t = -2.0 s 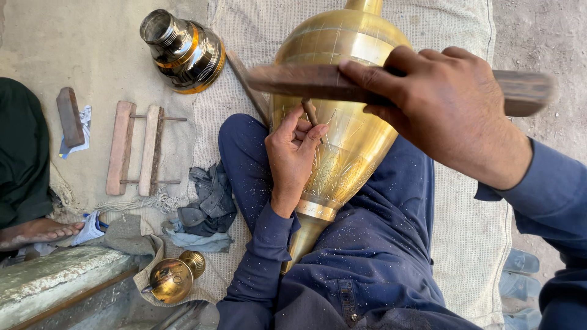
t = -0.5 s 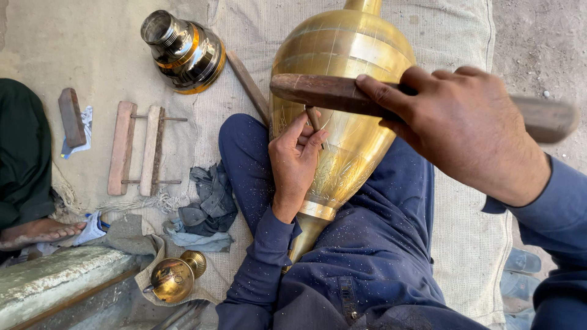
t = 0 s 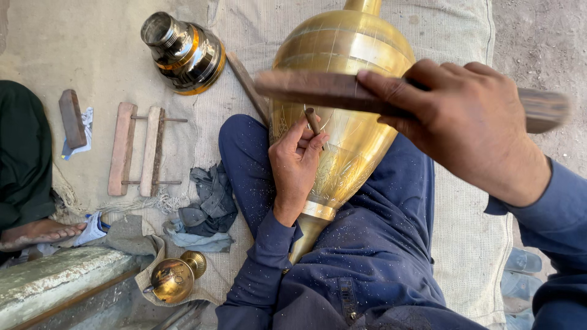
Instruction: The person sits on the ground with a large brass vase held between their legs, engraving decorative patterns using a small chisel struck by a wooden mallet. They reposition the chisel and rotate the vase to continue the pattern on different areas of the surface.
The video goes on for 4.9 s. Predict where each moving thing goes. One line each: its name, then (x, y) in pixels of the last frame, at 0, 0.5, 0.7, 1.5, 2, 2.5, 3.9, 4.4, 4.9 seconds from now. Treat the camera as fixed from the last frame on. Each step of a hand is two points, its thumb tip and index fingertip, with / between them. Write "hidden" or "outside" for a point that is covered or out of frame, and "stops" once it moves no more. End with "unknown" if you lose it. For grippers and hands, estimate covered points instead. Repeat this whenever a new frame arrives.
dark wooden mallet stick: (413, 98) (403, 97) (406, 103) (425, 133) (381, 170) (381, 157) (396, 61) (406, 71) (443, 77)
small metal chisel: (316, 126) (317, 128) (315, 128) (310, 136) (307, 147) (303, 147) (316, 103) (316, 106) (318, 109)
left hand: (326, 134)/(318, 116) (327, 137)/(316, 119) (326, 137)/(318, 118) (322, 140)/(315, 131) (317, 151)/(311, 138) (313, 151)/(308, 141) (326, 112)/(315, 83) (327, 115)/(318, 88) (329, 118)/(317, 91)
right hand: (382, 125)/(368, 77) (392, 128)/(374, 77) (394, 133)/(377, 84) (406, 159)/(402, 107) (376, 196)/(391, 164) (382, 190)/(395, 155) (406, 99)/(379, 45) (413, 98)/(381, 47) (409, 105)/(381, 49)

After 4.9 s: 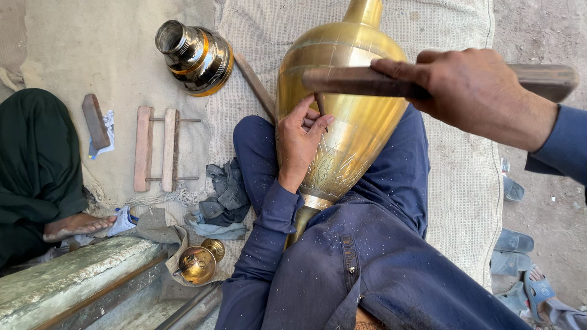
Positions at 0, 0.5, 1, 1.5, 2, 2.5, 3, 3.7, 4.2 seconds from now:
dark wooden mallet stick: (436, 82) (393, 76) (432, 85) (405, 83) (426, 93) (411, 94) (420, 98) (411, 98) (434, 102)
small metal chisel: (322, 110) (320, 111) (322, 113) (322, 114) (323, 116) (323, 119) (324, 122) stops
left hand: (332, 118)/(321, 93) (331, 119)/(321, 96) (332, 121)/(322, 97) (333, 122)/(321, 100) (333, 125)/(321, 102) (333, 127)/(322, 105) (333, 129)/(324, 107) (334, 132)/(325, 110) (334, 133)/(324, 113)
right hand: (405, 107)/(379, 57) (393, 113)/(371, 61) (399, 109)/(375, 66) (393, 113)/(370, 60) (400, 115)/(375, 69) (395, 118)/(371, 64) (403, 120)/(380, 72) (397, 125)/(375, 71) (407, 128)/(382, 84)

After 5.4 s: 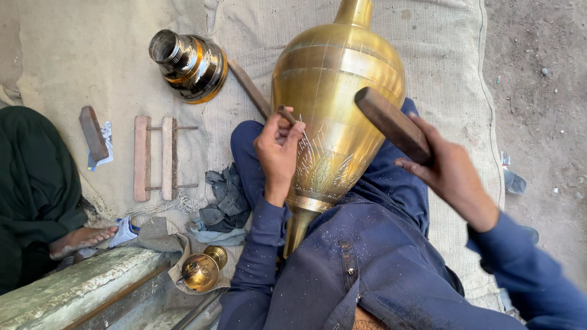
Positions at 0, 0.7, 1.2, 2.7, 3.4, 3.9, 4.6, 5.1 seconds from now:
dark wooden mallet stick: (405, 136) (424, 160) (428, 152) (412, 154) (422, 152) (416, 155) (408, 157) (418, 153)
small metal chisel: (292, 120) (350, 122) (351, 121) (347, 127) (344, 127) (342, 130) (340, 133) (338, 133)
left hand: (302, 124)/(291, 107) (346, 134)/(362, 109) (346, 135)/(361, 109) (343, 139)/(358, 113) (339, 141)/(352, 115) (337, 141)/(352, 116) (334, 146)/(346, 121) (333, 146)/(346, 121)
right hand: (397, 168)/(411, 113) (397, 180)/(425, 140) (403, 176)/(427, 138) (399, 186)/(420, 147) (400, 185)/(424, 145) (400, 182)/(429, 138) (395, 186)/(419, 143) (396, 186)/(420, 143)

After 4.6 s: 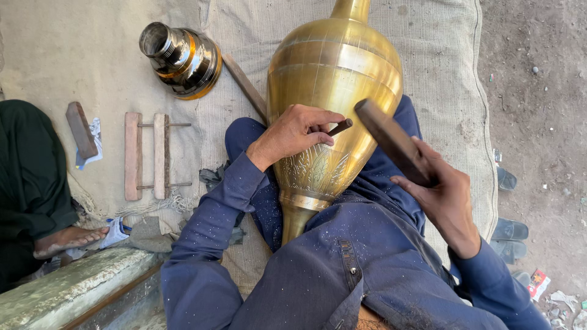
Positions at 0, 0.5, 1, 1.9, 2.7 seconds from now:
small metal chisel: (337, 130) (335, 130) (333, 131) (329, 134) (338, 107)
left hand: (330, 143)/(343, 117) (330, 143)/(343, 118) (330, 144)/(342, 117) (326, 147)/(335, 122) (337, 120)/(344, 92)

